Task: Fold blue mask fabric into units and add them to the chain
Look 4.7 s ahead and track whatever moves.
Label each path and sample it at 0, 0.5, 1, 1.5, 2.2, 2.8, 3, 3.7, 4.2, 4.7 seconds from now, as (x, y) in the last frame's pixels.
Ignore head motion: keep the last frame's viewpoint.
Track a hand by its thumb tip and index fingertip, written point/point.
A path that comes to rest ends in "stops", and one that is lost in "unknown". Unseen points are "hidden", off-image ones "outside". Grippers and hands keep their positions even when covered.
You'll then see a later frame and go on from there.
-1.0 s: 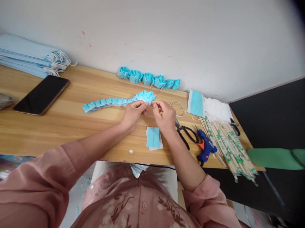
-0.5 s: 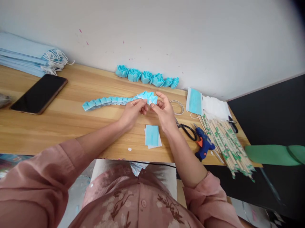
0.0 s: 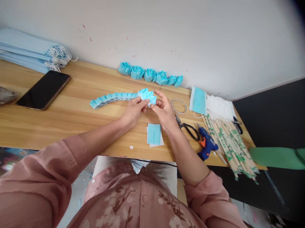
left hand: (149, 100)/(146, 105) (150, 100)/(148, 105) (151, 101)/(149, 106) (153, 103)/(151, 108) (153, 102)/(151, 108) (153, 102)/(151, 108) (153, 102)/(151, 108) (150, 100)/(148, 105) (153, 102)/(148, 106) (155, 103)/(151, 107)
right hand: (149, 103)/(153, 91) (160, 99)/(162, 93) (153, 102)/(153, 108) (155, 103)/(155, 108) (155, 103)/(154, 107) (155, 102)/(155, 108) (155, 102)/(155, 108) (162, 100)/(159, 102) (152, 103)/(156, 92) (155, 101)/(159, 91)

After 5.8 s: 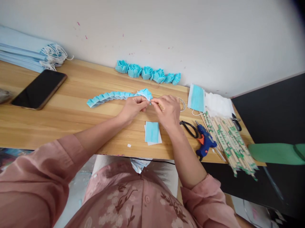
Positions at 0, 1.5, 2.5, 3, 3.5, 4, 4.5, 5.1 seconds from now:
right hand: (152, 101)/(150, 103) (153, 101)/(151, 104) (152, 101)/(157, 86) (156, 97)/(157, 88) (156, 100)/(158, 90) (163, 94)/(162, 89) (153, 102)/(150, 104) (152, 102)/(150, 104)

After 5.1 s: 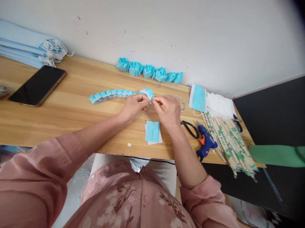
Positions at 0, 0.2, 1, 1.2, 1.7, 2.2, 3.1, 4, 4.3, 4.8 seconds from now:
chain of folded blue fabric units: (122, 93) (121, 93) (120, 93) (121, 93) (120, 93) (122, 93) (127, 96) (125, 94) (124, 93) (109, 90)
left hand: (151, 101)/(147, 105) (151, 101)/(147, 106) (151, 102)/(147, 106) (151, 101)/(147, 106) (150, 101)/(147, 105) (152, 102)/(147, 106) (111, 96)/(112, 97) (98, 102)/(97, 82) (97, 99)/(96, 82) (74, 95)/(75, 80)
right hand: (153, 101)/(151, 103) (154, 100)/(152, 104) (154, 100)/(152, 103) (155, 100)/(152, 103) (154, 101)/(151, 103) (168, 93)/(164, 96) (123, 173)/(121, 172) (156, 116)/(158, 98) (148, 110)/(150, 94) (135, 103)/(133, 86)

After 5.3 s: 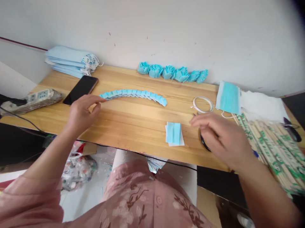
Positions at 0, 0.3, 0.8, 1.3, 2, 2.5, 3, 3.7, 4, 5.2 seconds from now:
blue mask fabric square: (173, 133) (173, 133) (173, 133) (173, 133) (173, 133) (173, 133) (173, 133) (173, 133) (175, 130) (170, 118)
left hand: (101, 103)/(106, 102) (108, 115)/(112, 109) (112, 110)/(115, 107) (122, 107)/(124, 104) (136, 106)/(139, 106) stops
right hand: (202, 126)/(193, 128) (186, 156)/(183, 163) (184, 152)/(176, 154) (183, 152)/(175, 153) (184, 152)/(176, 154) (183, 152)/(176, 154) (183, 152)/(174, 153) (182, 153)/(173, 149) (192, 154)/(182, 148) (175, 110)/(176, 112)

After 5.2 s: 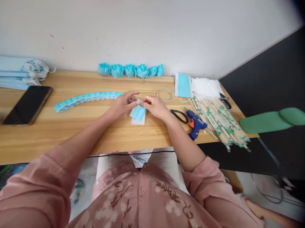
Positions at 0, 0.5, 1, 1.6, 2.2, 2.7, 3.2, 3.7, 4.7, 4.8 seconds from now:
blue mask fabric square: (138, 112) (136, 107) (135, 100) (138, 117) stops
thin white tape roll: (164, 94) (164, 94) (164, 94) (163, 95) (162, 93) (150, 98) (144, 92) (137, 84) (144, 88) (145, 89)
black-handled scissors: (177, 115) (177, 115) (177, 115) (177, 115) (177, 115) (177, 115) (177, 115) (169, 114) (155, 125) (155, 124)
left hand: (139, 102)/(139, 94) (138, 103)/(139, 95) (136, 95)/(135, 92) (141, 114)/(139, 115) (140, 113)/(139, 115) (139, 100)/(141, 95) (141, 102)/(139, 101) (134, 96)/(134, 95) (137, 100)/(139, 99) (138, 101)/(139, 100)
right hand: (140, 104)/(142, 106) (139, 100)/(139, 101) (141, 97)/(137, 94) (164, 97)/(163, 97) (165, 99)/(164, 99) (155, 104)/(152, 105) (170, 112)/(169, 105) (171, 117)/(169, 110) (154, 127)/(150, 128) (153, 125)/(148, 124)

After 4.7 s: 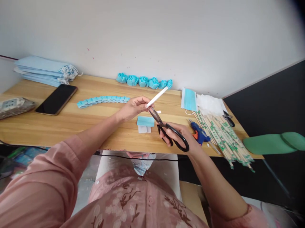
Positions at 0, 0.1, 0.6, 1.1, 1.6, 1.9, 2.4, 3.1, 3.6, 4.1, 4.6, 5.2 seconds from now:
black-handled scissors: (164, 129) (164, 128) (165, 126) (163, 125) (162, 124) (162, 123) (161, 126) (164, 128) (160, 118) stops
right hand: (163, 130)/(157, 132) (162, 128)/(156, 129) (162, 129)/(156, 123) (159, 128)/(153, 120) (158, 127)/(152, 118) (157, 127)/(151, 119) (153, 130)/(151, 120) (158, 131)/(154, 125) (156, 118)/(152, 118) (155, 115)/(152, 118) (158, 115)/(154, 119) (158, 116)/(156, 121)

